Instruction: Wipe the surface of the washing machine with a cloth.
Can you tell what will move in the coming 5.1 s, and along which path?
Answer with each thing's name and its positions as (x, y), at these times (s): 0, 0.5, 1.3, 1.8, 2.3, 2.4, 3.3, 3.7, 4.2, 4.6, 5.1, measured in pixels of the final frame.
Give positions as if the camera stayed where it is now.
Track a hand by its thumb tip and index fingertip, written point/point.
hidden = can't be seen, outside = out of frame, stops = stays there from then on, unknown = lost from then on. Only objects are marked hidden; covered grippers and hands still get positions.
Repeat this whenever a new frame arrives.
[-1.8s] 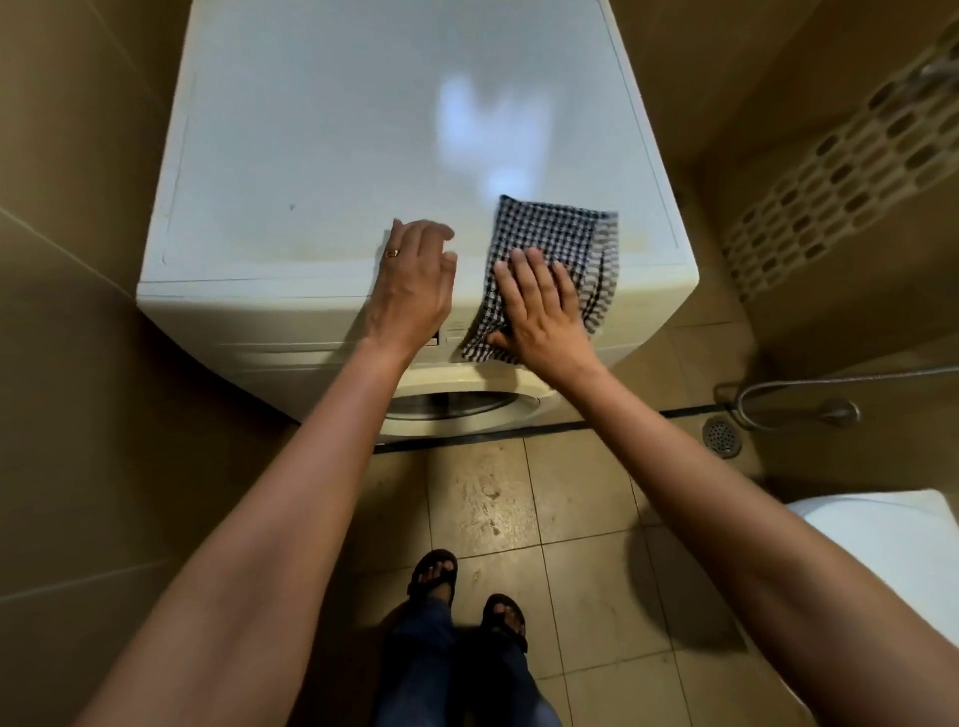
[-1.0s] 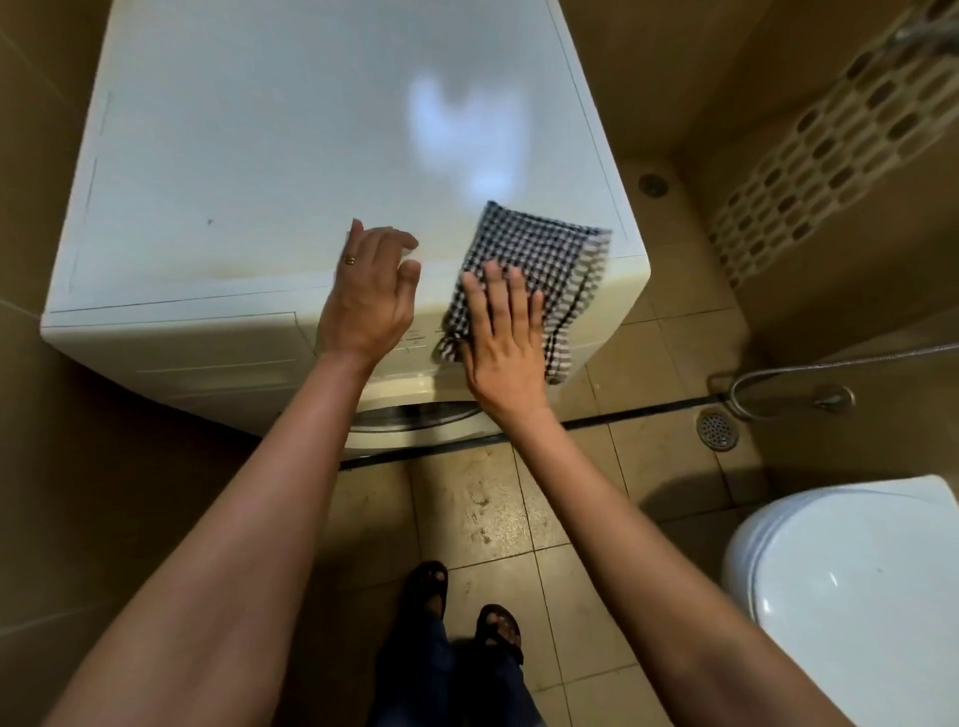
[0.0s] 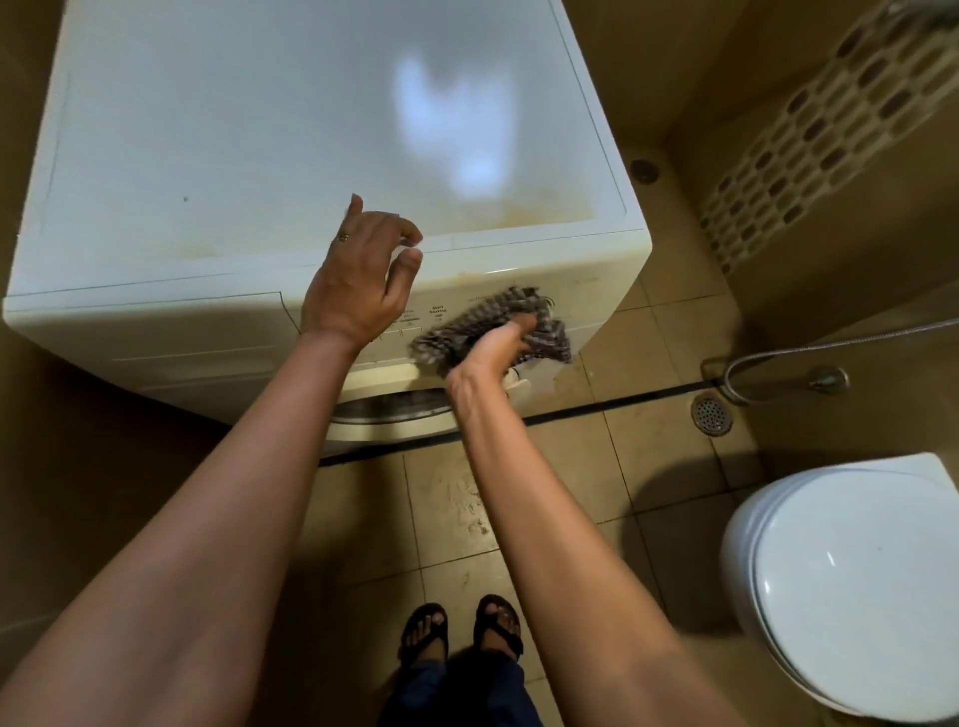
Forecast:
black and white checkered cloth: (491, 331) (453, 331) (386, 341) (284, 338) (166, 347) (222, 350) (296, 260) (122, 315) (351, 356) (389, 247) (563, 236)
left hand: (409, 240)/(406, 237) (307, 204)/(312, 208) (134, 250)/(151, 237) (2, 237)/(76, 250) outside/(14, 265) outside/(23, 268) outside/(24, 269) outside/(14, 273) (1, 254)/(32, 274) (269, 219)/(257, 213) (344, 217)/(342, 206)
right hand: (518, 306)/(510, 322) (417, 289)/(480, 308) (345, 391)/(341, 331) (263, 364)/(295, 357) (209, 390)/(159, 365) (273, 393)/(244, 364) (253, 319)/(259, 252) (150, 375)/(62, 366) (365, 382)/(369, 371) (329, 278)/(364, 227) (533, 265)/(559, 222)

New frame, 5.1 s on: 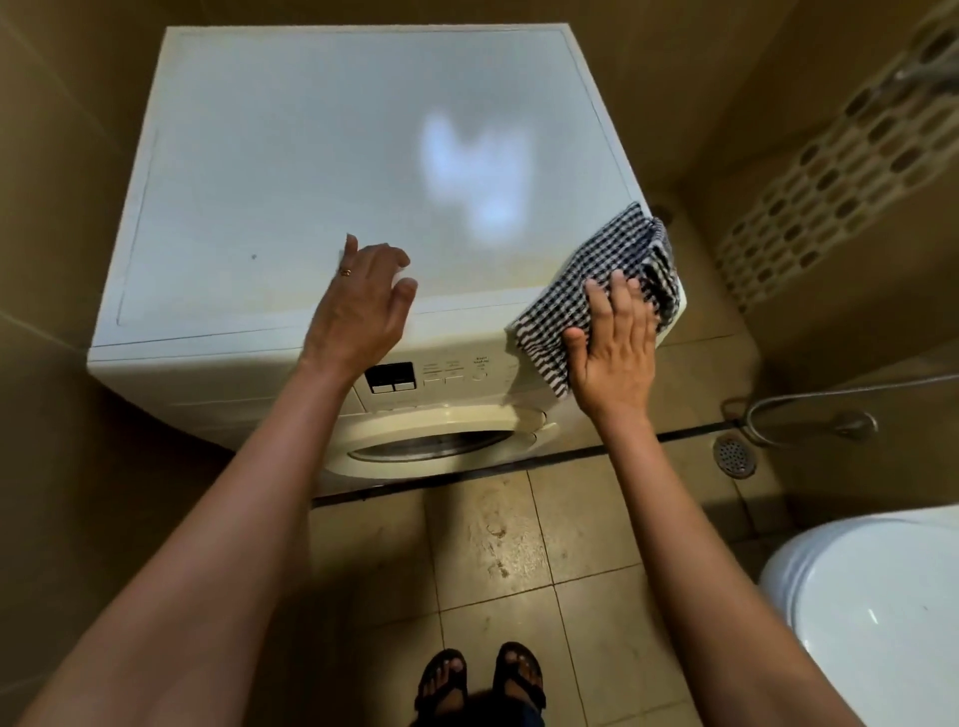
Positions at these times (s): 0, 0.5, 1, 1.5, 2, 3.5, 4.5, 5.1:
black and white checkered cloth: (602, 292) (622, 335) (585, 367) (540, 378) (451, 388) (532, 282) (190, 226) (373, 254)
left hand: (401, 276)/(397, 265) (401, 278)/(399, 267) (403, 279)/(399, 270) (405, 280)/(399, 271) (403, 281)/(397, 273) (302, 234)/(310, 234) (37, 282)/(3, 285) (290, 284)/(299, 292)
right hand: (574, 319)/(597, 279) (631, 326)/(661, 344) (550, 373)/(571, 356) (545, 373)/(574, 381) (425, 386)/(463, 380) (442, 284)/(502, 246) (262, 131)/(213, 181) (378, 159)/(400, 176)

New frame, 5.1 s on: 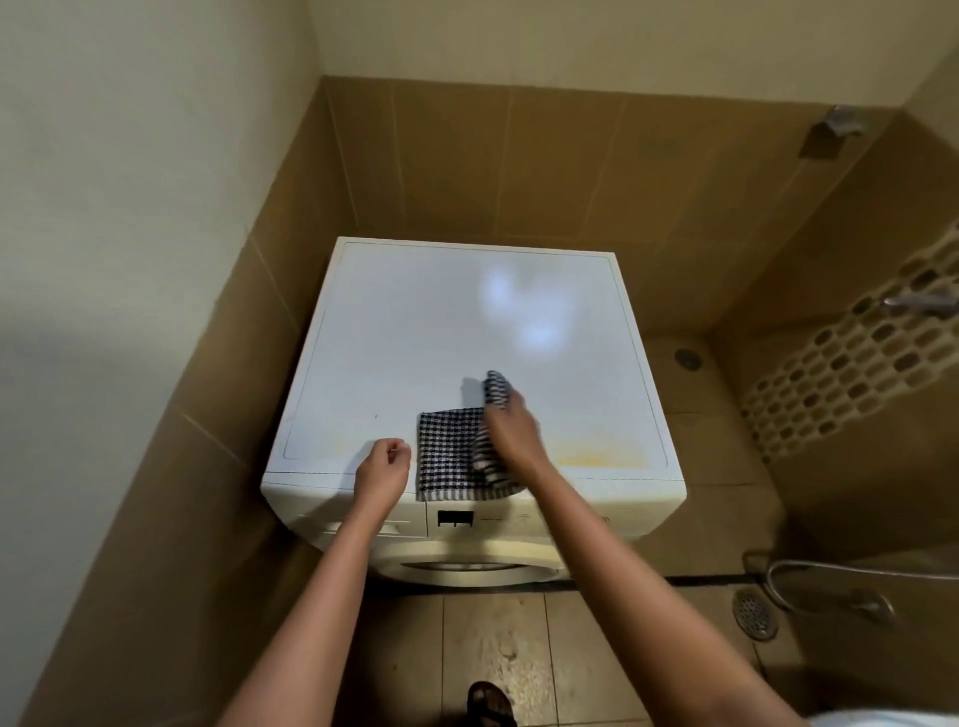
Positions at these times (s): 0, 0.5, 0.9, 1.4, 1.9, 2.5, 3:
black and white checkered cloth: (468, 447) (460, 449) (510, 485) (937, 605) hidden hidden hidden
left hand: (404, 448)/(406, 450) (428, 451)/(419, 448) (471, 461)/(451, 438) outside/(892, 520) unknown
right hand: (484, 398)/(490, 391) (489, 449)/(511, 445) (518, 479)/(512, 462) outside unknown

